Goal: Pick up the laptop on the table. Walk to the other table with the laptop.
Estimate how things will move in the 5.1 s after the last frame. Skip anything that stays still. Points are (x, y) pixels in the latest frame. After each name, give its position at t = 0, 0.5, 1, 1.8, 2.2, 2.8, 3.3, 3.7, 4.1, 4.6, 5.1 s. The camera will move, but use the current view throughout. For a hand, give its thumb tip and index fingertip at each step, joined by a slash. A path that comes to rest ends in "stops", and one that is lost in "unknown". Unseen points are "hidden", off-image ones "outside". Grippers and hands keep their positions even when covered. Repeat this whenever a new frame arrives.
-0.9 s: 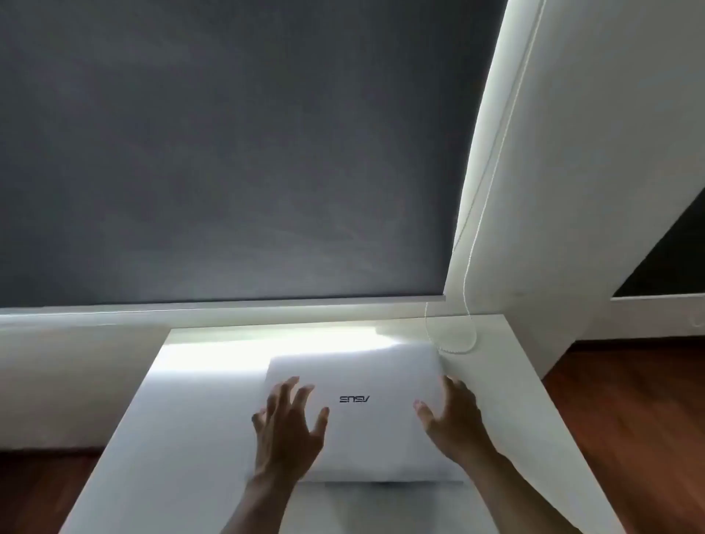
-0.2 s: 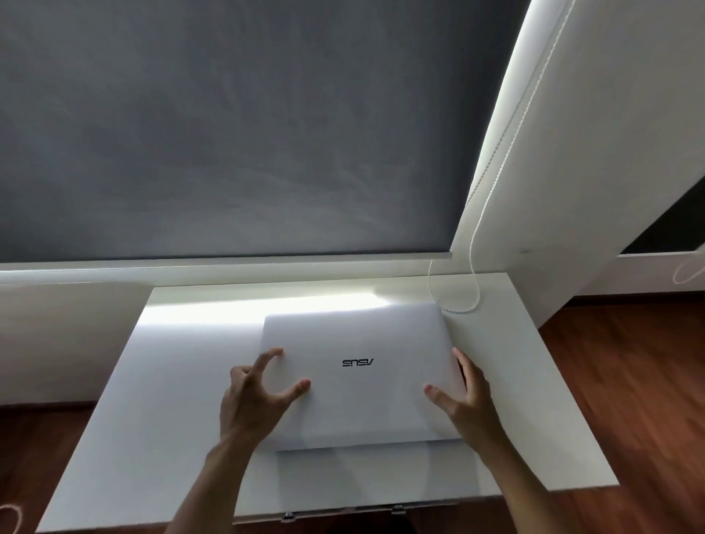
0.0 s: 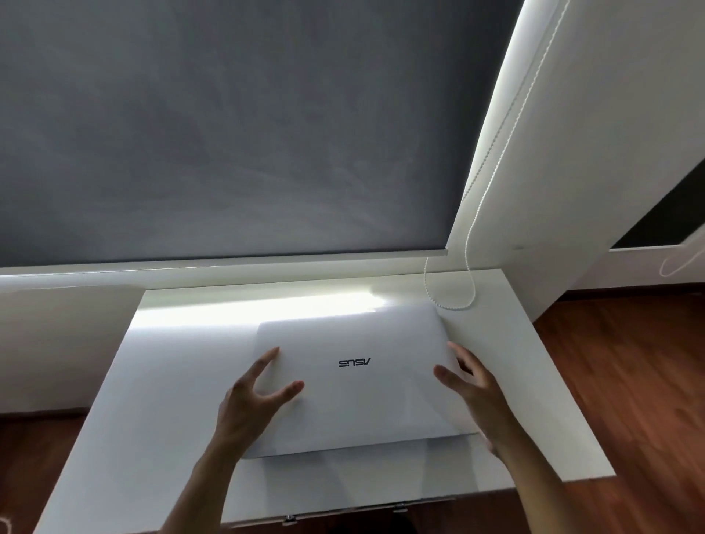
white ASUS laptop: (356, 374) (354, 386) (357, 406) outside hidden hidden hidden hidden hidden hidden hidden
left hand: (300, 386)/(278, 347) (295, 406)/(275, 356) (302, 442)/(267, 394) outside unknown
right hand: (437, 372)/(447, 340) (428, 387)/(435, 352) (429, 402)/(430, 357) outside outside unknown

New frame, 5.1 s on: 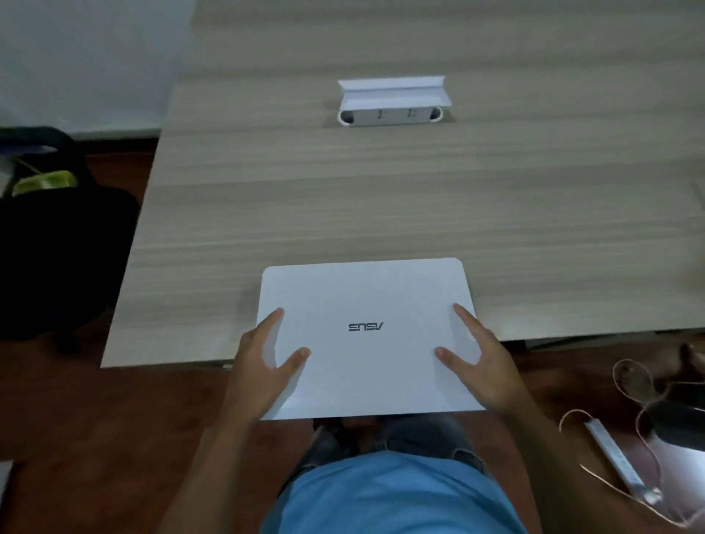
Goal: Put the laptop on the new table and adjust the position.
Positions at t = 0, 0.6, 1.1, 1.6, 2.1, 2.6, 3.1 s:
white ASUS laptop: (367, 335) (391, 231) (388, 224) (386, 230) (386, 229) (386, 230) (390, 169)
left hand: (306, 349)/(280, 308) (350, 249)/(323, 220) (347, 242)/(322, 213) (347, 246)/(320, 218) (363, 288)/(317, 234) (360, 279)/(322, 235) (366, 215)/(330, 178)
right hand: (437, 348)/(455, 304) (444, 236)/(457, 209) (437, 233)/(454, 205) (434, 242)/(456, 215) (418, 275)/(458, 233) (413, 279)/(444, 235) (415, 213)/(442, 173)

